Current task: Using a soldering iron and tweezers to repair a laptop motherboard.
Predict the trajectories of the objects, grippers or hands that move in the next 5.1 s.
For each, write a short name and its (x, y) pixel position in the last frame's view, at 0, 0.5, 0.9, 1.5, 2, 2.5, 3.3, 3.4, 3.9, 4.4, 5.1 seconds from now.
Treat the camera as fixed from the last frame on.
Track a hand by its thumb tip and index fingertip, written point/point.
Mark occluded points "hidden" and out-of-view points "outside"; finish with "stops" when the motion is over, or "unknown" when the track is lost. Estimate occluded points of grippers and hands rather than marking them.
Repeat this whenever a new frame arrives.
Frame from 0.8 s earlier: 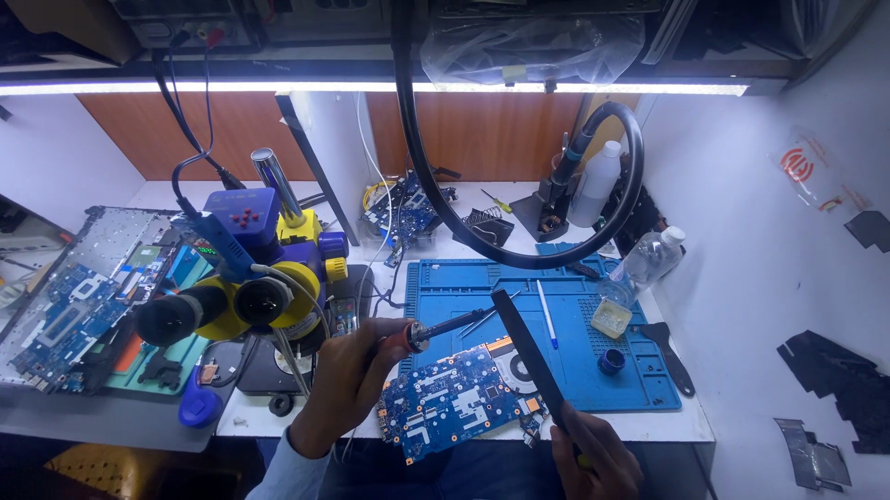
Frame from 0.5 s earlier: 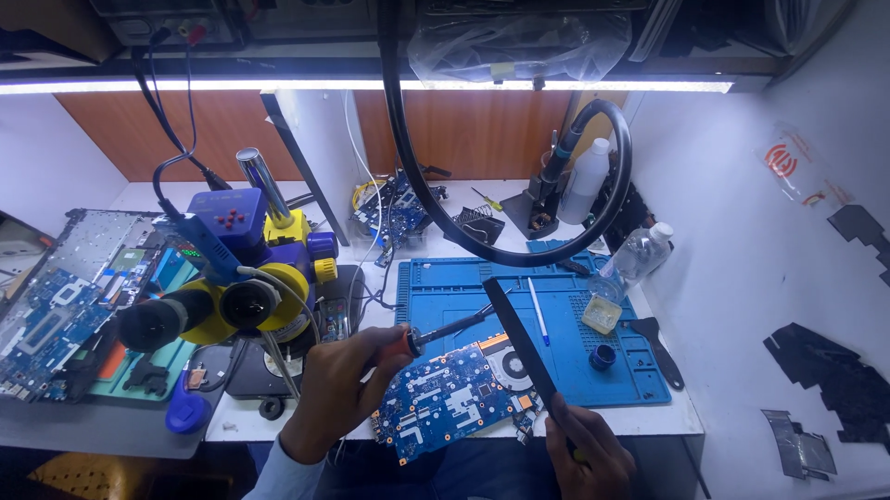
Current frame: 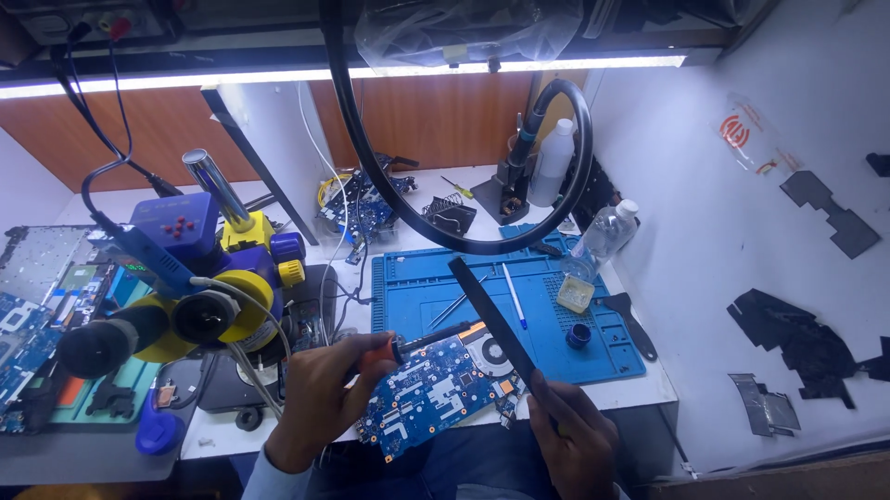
orange-handled soldering iron: (394, 353) (409, 357) (402, 360) (409, 359) (424, 367) (422, 366) (420, 360) (420, 361) (419, 372) (419, 373) (428, 373)
flat metal file with black and yellow handle: (520, 361) (539, 360) (540, 390) (534, 381) (533, 364) (531, 374) (540, 376) (538, 383) (544, 379) (527, 366) (519, 366)
left hand: (395, 367)/(388, 340) (408, 375)/(403, 347) (394, 368)/(396, 348) (403, 373)/(396, 347) (422, 380)/(415, 356) (419, 376)/(411, 353) (416, 374)/(409, 352) (415, 373)/(409, 351) (417, 386)/(411, 361) (419, 383)/(412, 360) (424, 384)/(419, 361)
right hand: (530, 399)/(536, 372) (547, 402)/(556, 376) (554, 431)/(558, 406) (547, 425)/(553, 399) (547, 408)/(556, 380) (544, 413)/(549, 385) (552, 416)/(559, 391) (549, 420)/(556, 393) (556, 415)/(561, 387) (541, 407)/(547, 376) (531, 407)/(537, 376)

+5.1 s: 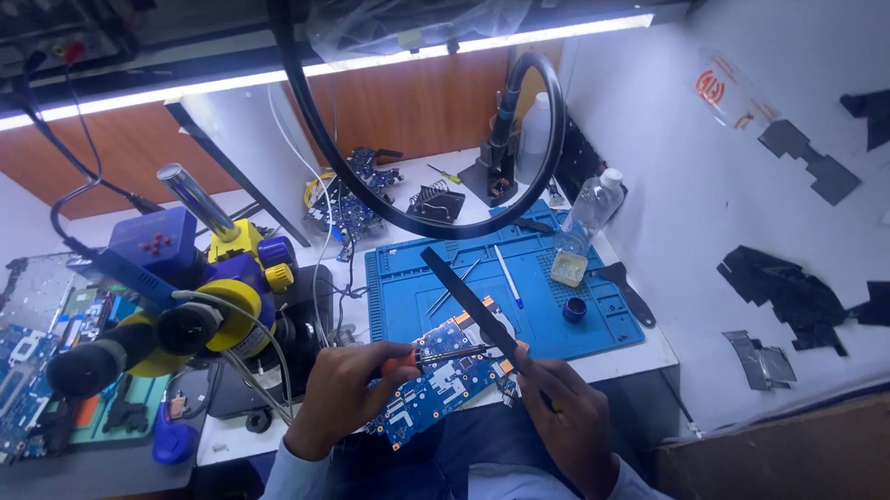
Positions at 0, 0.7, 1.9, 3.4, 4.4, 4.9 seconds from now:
orange-handled soldering iron: (414, 361) (413, 363) (403, 360) (403, 366) (408, 363) (395, 365)
flat metal file with black and yellow handle: (506, 344) (512, 359) (521, 359) (519, 388) (514, 389) (521, 399)
left hand: (411, 372)/(406, 350) (412, 374)/(407, 351) (404, 371)/(398, 349) (401, 374)/(401, 350) (405, 375)/(404, 351) (393, 377)/(390, 350)
right hand: (521, 384)/(524, 352) (528, 392)/(528, 362) (536, 399)/(539, 368) (545, 422)/(520, 394) (547, 425)/(513, 408) (567, 441)/(531, 427)

